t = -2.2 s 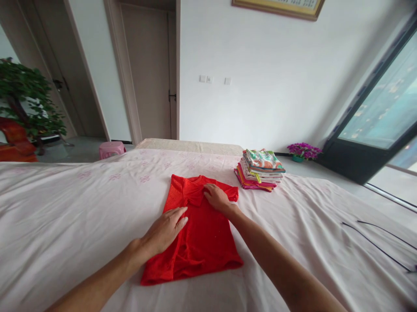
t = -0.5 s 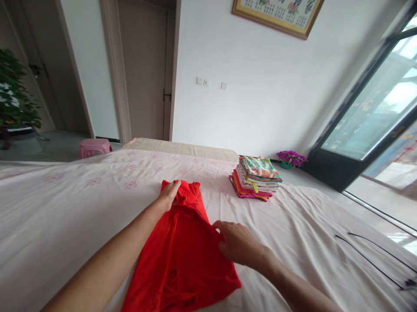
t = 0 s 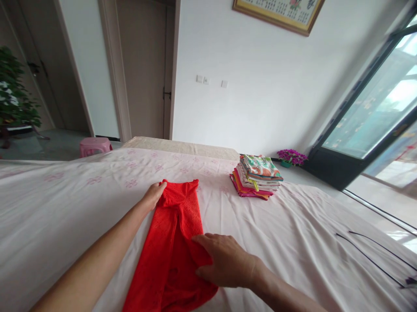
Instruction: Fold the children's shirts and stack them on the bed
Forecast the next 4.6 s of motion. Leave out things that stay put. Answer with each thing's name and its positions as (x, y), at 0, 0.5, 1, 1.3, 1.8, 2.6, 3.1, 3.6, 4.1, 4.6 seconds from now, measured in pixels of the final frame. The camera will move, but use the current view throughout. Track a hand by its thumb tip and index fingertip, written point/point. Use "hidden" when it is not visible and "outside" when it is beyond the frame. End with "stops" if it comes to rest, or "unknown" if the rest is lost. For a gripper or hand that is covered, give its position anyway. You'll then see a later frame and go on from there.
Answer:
red children's shirt: (176, 243) (176, 242) (173, 233) (175, 243) (175, 245) (174, 250) (174, 251) (174, 257) (173, 240) (174, 240)
left hand: (171, 183)/(169, 188) (165, 188)/(163, 180) (186, 204)/(185, 192) (185, 202)/(182, 190) (181, 204)/(179, 192) (132, 288)/(151, 274) outside/(144, 299) (131, 302)/(145, 293) (141, 249)/(145, 245) (129, 288)/(149, 272)
right hand: (200, 272)/(190, 244) (193, 258)/(183, 255) (172, 287)/(163, 253) (187, 196)/(186, 185) (194, 196)/(199, 186) (198, 285)/(186, 266) (211, 295)/(191, 295) (212, 286)/(210, 296) (210, 250)/(203, 235) (208, 278)/(189, 266)

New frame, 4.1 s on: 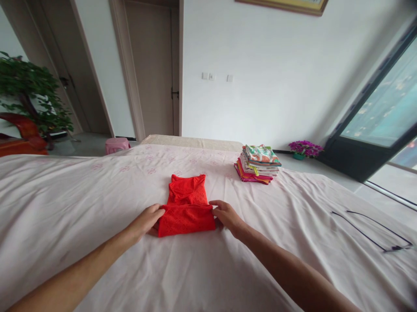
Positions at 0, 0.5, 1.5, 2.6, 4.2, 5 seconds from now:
red children's shirt: (187, 206) (187, 205) (186, 191) (186, 193) (186, 179) (204, 176)
left hand: (165, 209)/(167, 209) (160, 230)/(172, 223) (171, 179)/(171, 180) (175, 187)/(166, 185) unknown
right hand: (214, 213)/(209, 205) (212, 228)/(198, 221) (205, 179)/(204, 175) (200, 187)/(202, 179) (210, 174)/(194, 182) (219, 171)/(210, 169)

